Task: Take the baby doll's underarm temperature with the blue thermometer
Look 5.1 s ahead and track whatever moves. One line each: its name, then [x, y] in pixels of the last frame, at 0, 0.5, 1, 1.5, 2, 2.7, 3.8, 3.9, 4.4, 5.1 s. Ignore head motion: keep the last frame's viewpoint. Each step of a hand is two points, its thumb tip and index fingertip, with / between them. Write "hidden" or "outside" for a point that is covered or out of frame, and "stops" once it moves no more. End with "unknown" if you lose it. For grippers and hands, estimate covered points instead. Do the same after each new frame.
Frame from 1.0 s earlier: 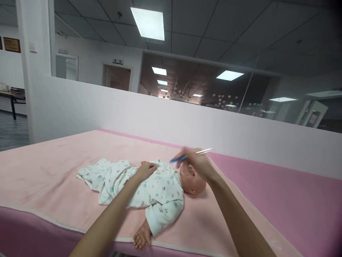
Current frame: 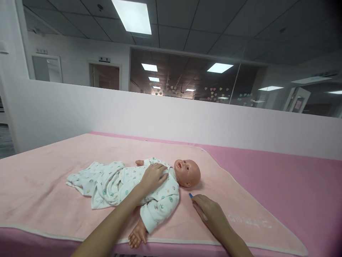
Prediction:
left hand: [167, 173]/[169, 169] [163, 172]/[168, 172] [162, 172]/[164, 176] [163, 172]/[168, 172] [165, 172]/[168, 172] [164, 173]/[167, 172] [164, 174]/[170, 169] [164, 173]/[170, 169] [161, 166]/[163, 164] [153, 173]/[154, 174]
right hand: [196, 203]/[191, 203] [183, 182]/[171, 173] [164, 169]/[158, 165] [167, 174]/[165, 167] [171, 173]/[169, 167] [170, 174]/[166, 169] [168, 176]/[165, 168] [169, 175]/[166, 168] [170, 174]/[167, 167] [158, 172]/[154, 172]

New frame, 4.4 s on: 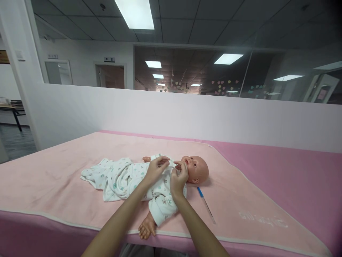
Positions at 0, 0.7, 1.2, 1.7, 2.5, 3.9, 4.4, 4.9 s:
blue-capped thermometer: [206, 204] [206, 204] [206, 204] [206, 204] [206, 204] [206, 204] [206, 204] [193, 168]
left hand: [168, 162]/[170, 160] [160, 169]/[161, 170] [159, 166]/[162, 167] [157, 170]/[160, 167] [145, 177]/[148, 177] [152, 161]/[152, 159] [174, 175]/[175, 167] [164, 156]/[166, 159]
right hand: [177, 170]/[174, 163] [165, 168]/[161, 168] [162, 170]/[160, 166] [162, 170]/[160, 165] [164, 170]/[160, 170] [183, 170]/[179, 169] [208, 209]/[209, 215] [200, 170]/[197, 170]

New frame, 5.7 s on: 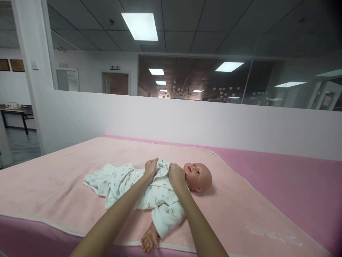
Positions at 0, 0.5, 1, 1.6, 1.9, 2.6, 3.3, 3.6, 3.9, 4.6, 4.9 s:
left hand: [157, 159]/[158, 164] [161, 162]/[162, 159] [162, 166]/[156, 169] [161, 166]/[155, 169] [161, 166]/[155, 168] [161, 166]/[155, 168] [161, 166]/[155, 168] [161, 166]/[155, 168] [161, 166]/[155, 168] [159, 166]/[154, 167] [154, 161]/[152, 168]
right hand: [174, 169]/[171, 170] [174, 170]/[171, 170] [177, 171]/[172, 170] [194, 160]/[195, 168] [206, 165]/[204, 168] [203, 168]/[198, 168] [204, 166]/[198, 168] [203, 166]/[197, 168] [204, 166]/[198, 167] [207, 163]/[204, 166] [217, 160]/[217, 171]

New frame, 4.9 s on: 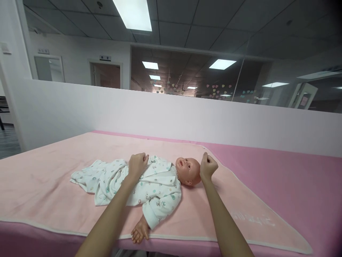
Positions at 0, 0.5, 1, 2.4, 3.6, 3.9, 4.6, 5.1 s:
blue-capped thermometer: hidden hidden hidden [160, 158] [162, 158] [162, 158] [206, 204] [205, 205]
left hand: [146, 156]/[144, 163] [163, 174]/[169, 171] [160, 157]/[156, 165] [150, 152]/[151, 153] [153, 155]/[152, 152] [153, 154]/[152, 152] [169, 171]/[171, 168] [167, 171]/[170, 169]
right hand: [206, 154]/[206, 164] [161, 174]/[162, 179] [164, 167]/[162, 165] [170, 160]/[167, 157] [172, 161]/[169, 158] [173, 160]/[171, 158] [217, 212]/[214, 208] [171, 178]/[166, 181]

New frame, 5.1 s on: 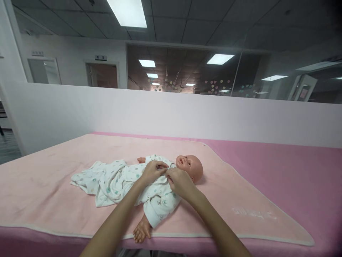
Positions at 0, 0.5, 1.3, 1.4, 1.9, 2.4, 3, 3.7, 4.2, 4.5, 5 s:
left hand: [167, 168]/[169, 166] [165, 165]/[168, 163] [167, 169]/[171, 166] [166, 169]/[171, 166] [166, 168]/[168, 168] [164, 168]/[166, 168] [153, 175]/[158, 164] [155, 172]/[155, 170] stops
right hand: [171, 175]/[166, 178] [168, 168]/[164, 166] [169, 168]/[165, 166] [170, 169]/[164, 166] [170, 168]/[167, 169] [170, 168]/[166, 170] [167, 172]/[164, 170] [158, 171]/[156, 172] stops

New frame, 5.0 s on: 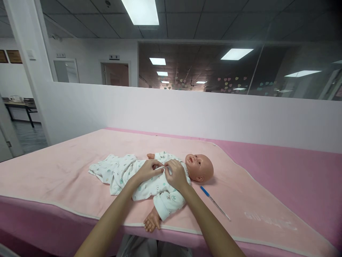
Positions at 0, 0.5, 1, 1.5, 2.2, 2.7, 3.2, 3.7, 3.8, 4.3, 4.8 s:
left hand: [164, 169]/[164, 170] [163, 168]/[164, 171] [163, 170]/[164, 169] [163, 170]/[165, 170] [162, 169]/[164, 170] [163, 168]/[164, 169] [164, 169]/[165, 167] [163, 173]/[164, 166] [159, 177]/[160, 168] [149, 172]/[151, 170] [147, 172]/[151, 172]
right hand: [168, 168]/[165, 168] [167, 168]/[164, 168] [167, 168]/[165, 168] [167, 169]/[165, 168] [166, 168]/[164, 167] [167, 168]/[165, 167] [168, 168]/[165, 168] [169, 168]/[166, 169] [167, 171]/[163, 170] [153, 170]/[153, 171] [154, 170]/[153, 170]

